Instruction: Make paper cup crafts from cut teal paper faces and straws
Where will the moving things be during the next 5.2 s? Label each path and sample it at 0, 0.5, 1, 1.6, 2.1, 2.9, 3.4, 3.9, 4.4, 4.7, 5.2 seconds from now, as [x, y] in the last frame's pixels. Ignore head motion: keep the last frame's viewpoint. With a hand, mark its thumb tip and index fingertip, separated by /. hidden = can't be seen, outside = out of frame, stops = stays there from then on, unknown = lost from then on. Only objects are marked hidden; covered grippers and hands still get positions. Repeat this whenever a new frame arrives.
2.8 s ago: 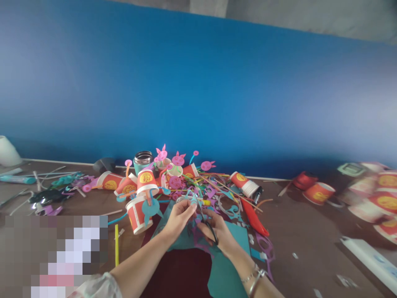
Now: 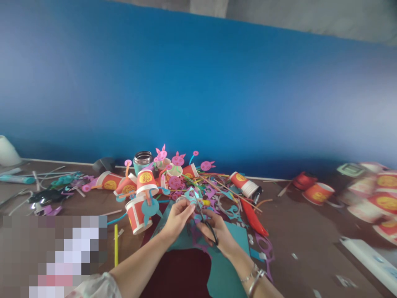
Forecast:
black-handled scissors: [205, 222] [205, 222] [205, 222] [204, 222] [204, 223] [204, 224] [204, 224] [205, 223] [209, 220] [210, 216] [216, 214]
small teal paper face: [192, 200] [193, 201] [193, 201] [192, 201] [192, 202] [192, 203] [193, 203] [193, 203] [195, 203] [181, 226] hidden
left hand: [196, 204]/[192, 213] [196, 203]/[191, 213] [197, 204]/[191, 215] [195, 203]/[191, 213] [195, 204]/[190, 214] [195, 204]/[189, 213] [194, 204]/[189, 213] [194, 203]/[189, 211] [190, 201]/[189, 202] [179, 220]/[182, 221] [177, 237]/[183, 222]
right hand: [195, 222]/[197, 213] [195, 224]/[197, 213] [196, 223]/[198, 213] [195, 224]/[197, 213] [195, 225]/[197, 213] [195, 226]/[197, 214] [196, 225]/[197, 215] [196, 226]/[196, 216] [199, 218]/[199, 210] [201, 218]/[201, 207] [206, 215]/[207, 210]

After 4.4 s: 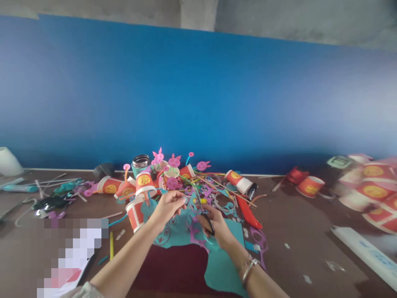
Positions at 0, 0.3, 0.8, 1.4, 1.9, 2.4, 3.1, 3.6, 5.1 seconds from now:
black-handled scissors: [205, 217] [206, 213] [212, 211] [210, 234] [218, 229] [198, 282] [185, 281] [182, 278] [187, 280]
small teal paper face: [185, 199] [176, 223] hidden hidden hidden [170, 228] stops
large teal paper sheet: [216, 248] [216, 248] [216, 248] [216, 248] [216, 248] [218, 239] [221, 239] stops
larger teal paper face: [163, 234] [163, 234] hidden hidden hidden [170, 238] [177, 245] [178, 247] [179, 248]
purple paper scraps: [197, 234] [197, 234] [198, 230] [199, 219] [205, 227] stops
left hand: [186, 199]/[185, 201] [177, 218]/[180, 219] [176, 234]/[181, 220] [188, 229]/[191, 221] [162, 230]/[171, 225] [162, 232]/[167, 217] [179, 236]/[169, 222] [180, 238]/[172, 222] [179, 242]/[178, 228]
right hand: [195, 215]/[196, 208] [197, 215]/[198, 205] [202, 212]/[203, 208] [206, 238]/[207, 216] [216, 231]/[214, 213] [192, 278]/outside [183, 264]/[173, 284] [180, 261]/[172, 277] [185, 263]/[176, 283]

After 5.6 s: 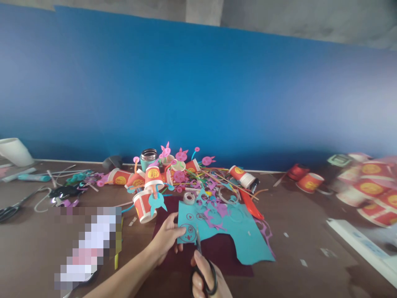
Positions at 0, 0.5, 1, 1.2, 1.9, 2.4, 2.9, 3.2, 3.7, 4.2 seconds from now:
black-handled scissors: [200, 259] [209, 249] [209, 246] [211, 241] [210, 231] [207, 233] [205, 238] [206, 239] [211, 234] [206, 226]
large teal paper sheet: [228, 227] [227, 223] [226, 223] [227, 222] [224, 217] [224, 219] [225, 222] [225, 222] [226, 217] [223, 212]
left hand: [188, 227]/[186, 216] [189, 225]/[185, 213] [189, 224]/[185, 213] [190, 224]/[185, 213] [189, 223]/[185, 212] [189, 223]/[185, 211] [188, 223]/[185, 212] [189, 222]/[185, 211] [190, 223]/[182, 207] [190, 222]/[186, 208]
right hand: [197, 249]/[190, 266] [203, 243]/[201, 258] [202, 243]/[204, 256] [204, 242]/[207, 254] [207, 236]/[210, 246] [203, 233]/[202, 245] [200, 233]/[201, 243] [201, 235]/[201, 245] [203, 234]/[204, 247] [203, 228]/[203, 240]

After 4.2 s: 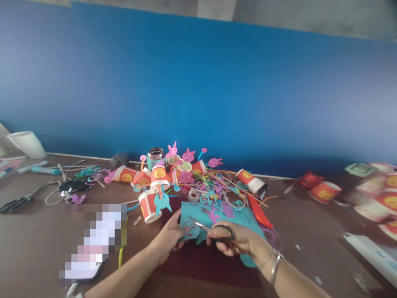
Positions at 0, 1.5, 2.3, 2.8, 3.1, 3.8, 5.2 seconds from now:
black-handled scissors: [212, 232] [208, 224] [208, 212] [220, 207] [213, 214] stops
large teal paper sheet: [231, 218] [223, 213] [243, 230] stops
larger teal paper face: [191, 230] [191, 233] [191, 225] [200, 194] stops
left hand: [195, 226]/[191, 210] [196, 230]/[192, 210] [192, 219]/[177, 200] [204, 195]/[202, 195] [204, 195]/[202, 196] [207, 195]/[205, 197] [210, 197]/[208, 199]
right hand: [209, 234]/[209, 246] [210, 234]/[210, 237] [204, 218]/[200, 217] [211, 203]/[210, 202] [204, 212]/[204, 215] stops

